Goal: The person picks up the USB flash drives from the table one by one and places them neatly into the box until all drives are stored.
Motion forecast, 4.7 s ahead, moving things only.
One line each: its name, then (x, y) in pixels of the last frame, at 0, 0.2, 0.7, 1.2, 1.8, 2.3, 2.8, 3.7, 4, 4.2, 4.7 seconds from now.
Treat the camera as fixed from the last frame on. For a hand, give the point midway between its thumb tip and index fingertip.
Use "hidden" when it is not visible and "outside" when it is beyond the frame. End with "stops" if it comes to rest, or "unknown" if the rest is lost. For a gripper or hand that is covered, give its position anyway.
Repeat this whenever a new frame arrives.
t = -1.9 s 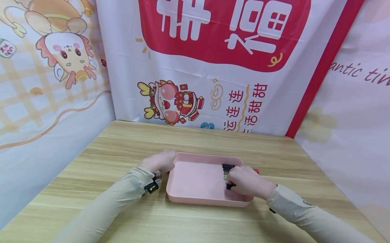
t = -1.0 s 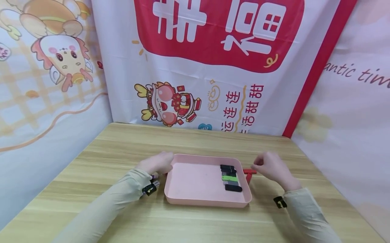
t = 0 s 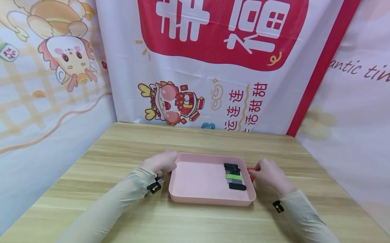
red USB drive: (252, 178) (252, 179) (252, 178) (252, 179) (253, 180) (254, 178) (255, 176) (257, 172) (255, 167) (251, 163) (240, 169)
right hand: (248, 174) (247, 175) (247, 175) (248, 176) (249, 178) (255, 183) (258, 180) (257, 177) (255, 173) (250, 169) (238, 173)

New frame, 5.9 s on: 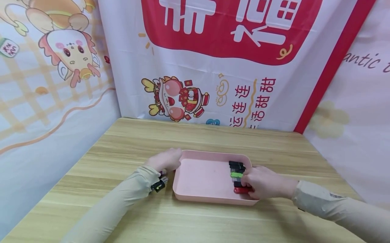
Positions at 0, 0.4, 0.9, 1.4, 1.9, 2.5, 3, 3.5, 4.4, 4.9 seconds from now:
red USB drive: (259, 169) (259, 169) (259, 169) (261, 169) (261, 169) (260, 169) (259, 168) (263, 162) (247, 172) (244, 191)
right hand: (244, 190) (250, 167) (261, 163) (258, 167) (259, 170) (259, 169) (259, 169) (264, 165) (249, 175) (247, 191)

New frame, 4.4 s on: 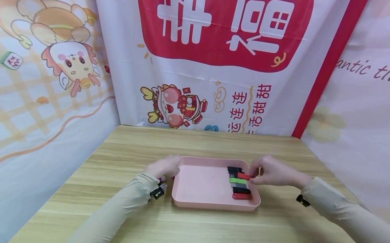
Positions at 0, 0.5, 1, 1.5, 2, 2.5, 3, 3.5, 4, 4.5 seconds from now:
red USB drive: (245, 177) (242, 195) (242, 201) stops
left hand: (175, 168) (176, 168) (175, 168) (175, 168) (176, 169) (176, 168) (176, 169) (166, 156) (151, 160) (149, 170)
right hand: (246, 180) (245, 196) (244, 198) (243, 188) (247, 176) (248, 182) stops

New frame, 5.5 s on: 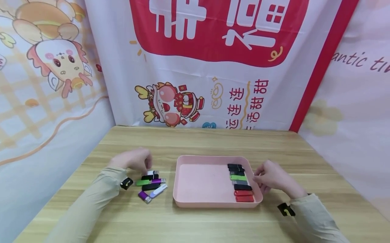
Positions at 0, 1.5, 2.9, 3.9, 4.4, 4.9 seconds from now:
white and silver USB drive: (152, 173) (151, 173) (154, 170) (172, 166) (185, 162) (190, 166)
left hand: (144, 172) (143, 172) (146, 171) (164, 167) (177, 164) (183, 165)

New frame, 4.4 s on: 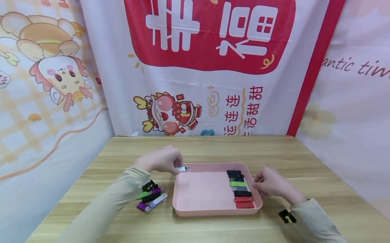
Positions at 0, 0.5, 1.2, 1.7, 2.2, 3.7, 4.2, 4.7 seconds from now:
left hand: (175, 171) (181, 172) (180, 171) (182, 168) (177, 165) (144, 184) stops

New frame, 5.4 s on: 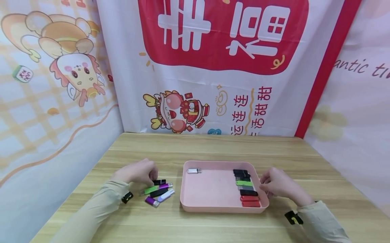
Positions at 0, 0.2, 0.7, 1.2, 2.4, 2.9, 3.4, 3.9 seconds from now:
black USB drive with silver band: (158, 182) (159, 182) (159, 182) (158, 182) (159, 178) (165, 174) (169, 172) (183, 168)
left hand: (151, 183) (151, 183) (151, 183) (150, 183) (149, 180) (157, 179) (161, 176) (175, 172)

